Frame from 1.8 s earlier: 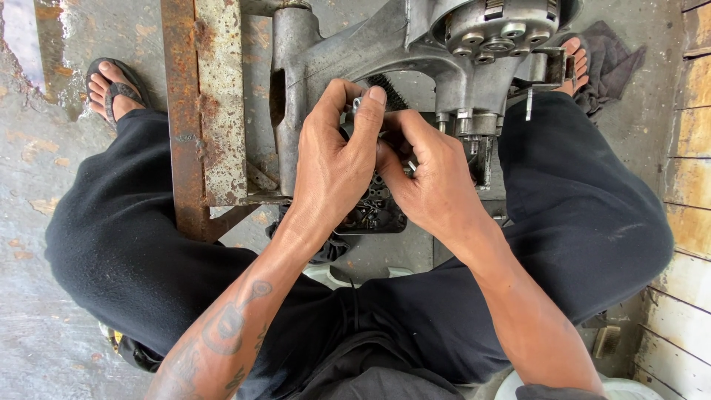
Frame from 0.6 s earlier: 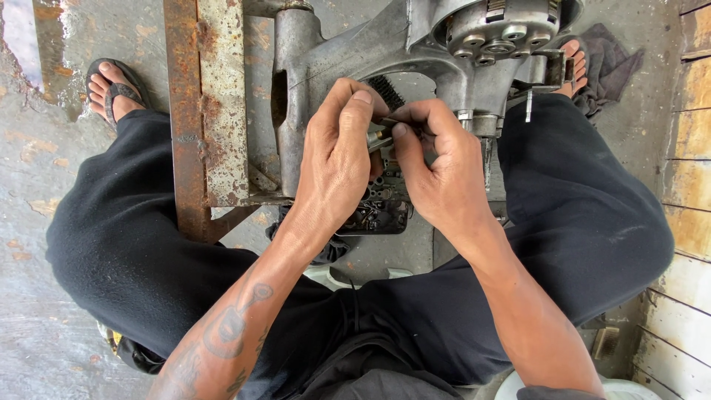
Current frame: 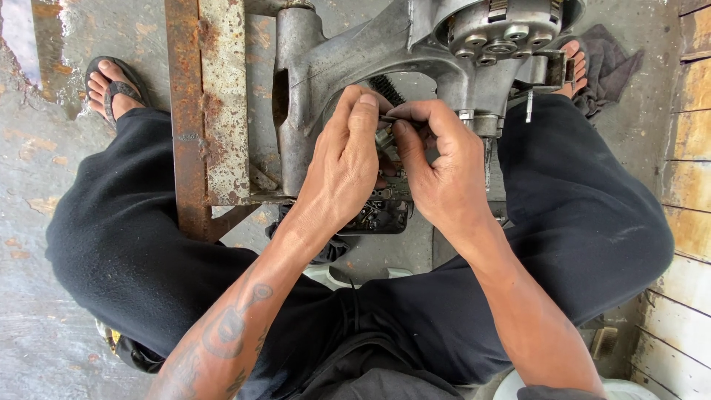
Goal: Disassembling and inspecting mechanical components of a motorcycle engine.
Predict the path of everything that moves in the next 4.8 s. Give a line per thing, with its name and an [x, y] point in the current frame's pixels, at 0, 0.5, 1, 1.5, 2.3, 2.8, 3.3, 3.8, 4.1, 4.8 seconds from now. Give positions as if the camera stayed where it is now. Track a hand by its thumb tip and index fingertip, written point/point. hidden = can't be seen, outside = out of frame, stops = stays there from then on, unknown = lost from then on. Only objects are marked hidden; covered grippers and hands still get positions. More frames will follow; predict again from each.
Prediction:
small silver tensioner housing: [383, 133] [363, 124] [365, 127] [366, 129] [366, 130] [366, 131] [365, 131] [368, 130] [368, 132] [361, 125]
left hand: [366, 102]/[394, 114] [387, 105]/[391, 120] [394, 110]/[394, 123] [398, 110]/[391, 118] [397, 111]/[391, 118] [397, 111]/[391, 118] [396, 110]/[390, 118] [397, 112]/[390, 119] [394, 111]/[390, 120] [380, 107]/[389, 120]
right hand: [395, 121]/[388, 114] [390, 123]/[382, 123] [391, 123]/[386, 129] [392, 127]/[387, 134] [394, 129]/[387, 133] [393, 129]/[384, 133] [393, 131]/[384, 133] [393, 130]/[384, 132] [394, 131]/[385, 133] [381, 145]/[374, 138]

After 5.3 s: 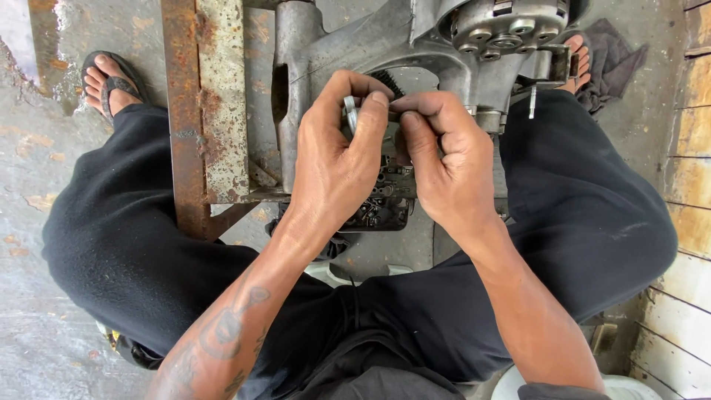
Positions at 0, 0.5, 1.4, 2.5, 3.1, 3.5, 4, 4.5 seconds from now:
small silver tensioner housing: [351, 113] [346, 98] [368, 109] [362, 91] [373, 104] [363, 112] stops
small blue-handled screwdriver: [413, 169] [414, 166] hidden hidden [416, 173] [417, 175] [398, 151] [412, 168]
dark metal plunger rod: [394, 114] [394, 111] [403, 121] [392, 116] [399, 117] [404, 118] [410, 119] hidden
left hand: [381, 100]/[387, 100] [371, 99]/[377, 92] [350, 79]/[370, 65] [370, 105]/[370, 61] [357, 106]/[404, 100] [384, 108]/[393, 96] [374, 105]/[386, 111] [374, 105]/[386, 108]
right hand: [406, 119]/[394, 109] [405, 118]/[399, 106] [394, 131]/[397, 113] [393, 129]/[392, 119] [415, 107]/[409, 103] [415, 105]/[414, 102] [394, 114]/[396, 103] [398, 110]/[397, 104]

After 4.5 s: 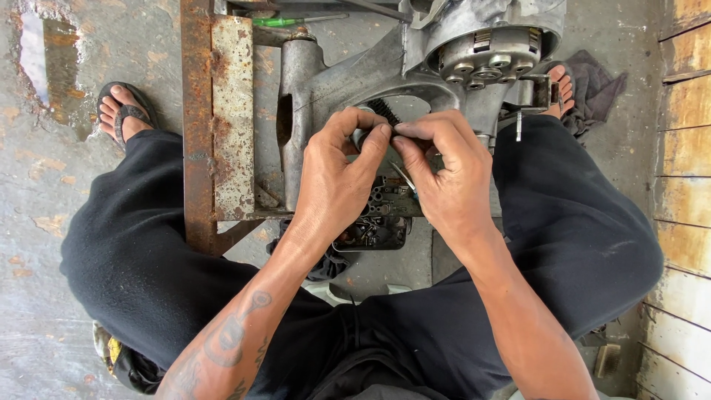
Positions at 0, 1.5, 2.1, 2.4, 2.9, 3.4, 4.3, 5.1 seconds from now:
left hand: [376, 129]/[387, 132] [382, 123]/[388, 128] [380, 130]/[384, 133] [370, 124]/[377, 127] [376, 123]/[385, 117] [378, 121]/[387, 120] stops
right hand: [397, 133]/[397, 128] [391, 134]/[389, 119] [382, 139]/[383, 114] [382, 137]/[384, 122] [391, 134]/[388, 123] stops

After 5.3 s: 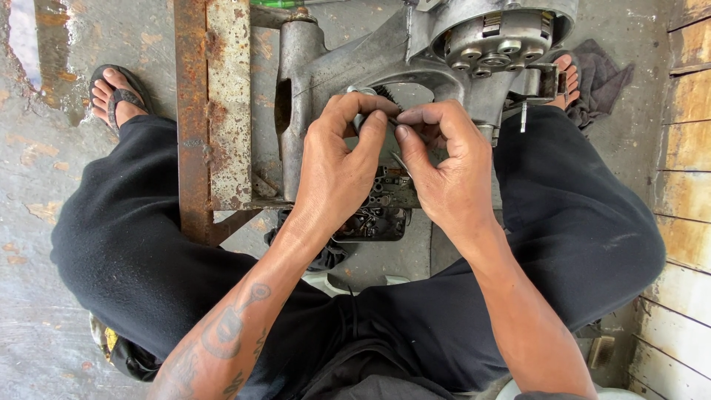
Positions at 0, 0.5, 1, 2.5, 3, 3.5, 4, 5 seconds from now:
small silver tensioner housing: [359, 117] [360, 113] [363, 113] [365, 115] [366, 114] [372, 111] [372, 104] [376, 103]
left hand: [376, 115]/[396, 111] [365, 118]/[389, 108] [370, 118]/[395, 107] [373, 117]/[398, 109] [371, 117]/[397, 110] [370, 116]/[391, 85] [375, 117]/[368, 64] [381, 120]/[379, 73]
right hand: [400, 123]/[401, 118] [387, 132]/[389, 122] [380, 136]/[382, 129] [392, 126]/[393, 123] [385, 131]/[386, 124] [396, 122]/[394, 117] [392, 138]/[390, 128] [394, 134]/[392, 124]

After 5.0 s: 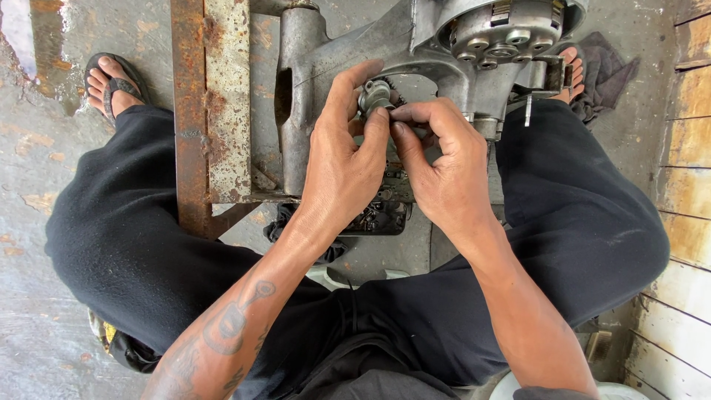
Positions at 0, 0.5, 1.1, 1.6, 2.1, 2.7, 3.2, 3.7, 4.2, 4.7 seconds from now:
left hand: [382, 115]/[380, 65] [382, 115]/[380, 65] [381, 114]/[379, 66] [383, 114]/[379, 66] [382, 114]/[380, 66] [377, 115]/[380, 66] [380, 114]/[381, 67] [382, 114]/[383, 68] [378, 110]/[380, 64] [379, 122]/[382, 81]

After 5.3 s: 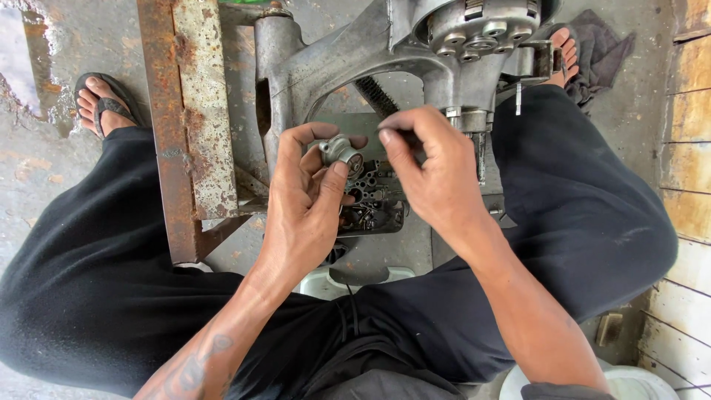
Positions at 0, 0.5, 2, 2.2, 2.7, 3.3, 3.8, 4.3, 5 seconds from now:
small silver tensioner housing: [341, 153] [328, 145] [335, 144] [342, 151] [334, 137] [341, 133] [345, 129] [344, 130] [348, 134]
small blue-handled screwdriver: hidden [405, 173] hidden hidden [401, 170] [391, 162] [382, 155] hidden hidden
dark metal plunger rod: [407, 136] [387, 147] [363, 151] [366, 151] [372, 151] [392, 143] [409, 136] [391, 139] [389, 138]
left hand: [341, 170]/[333, 131] [335, 156]/[326, 119] [338, 147]/[329, 124] [349, 153]/[346, 132] [337, 138]/[333, 117] [342, 137]/[341, 108] [339, 132]/[340, 101] [345, 136]/[351, 108] [353, 141]/[362, 116]
right hand: [383, 136]/[384, 134] [369, 156]/[368, 145] [360, 157]/[358, 153] [360, 157]/[358, 157] [360, 147]/[360, 140] [372, 144]/[368, 144] [384, 127]/[380, 125] [371, 141]/[368, 131] [372, 136]/[366, 129]

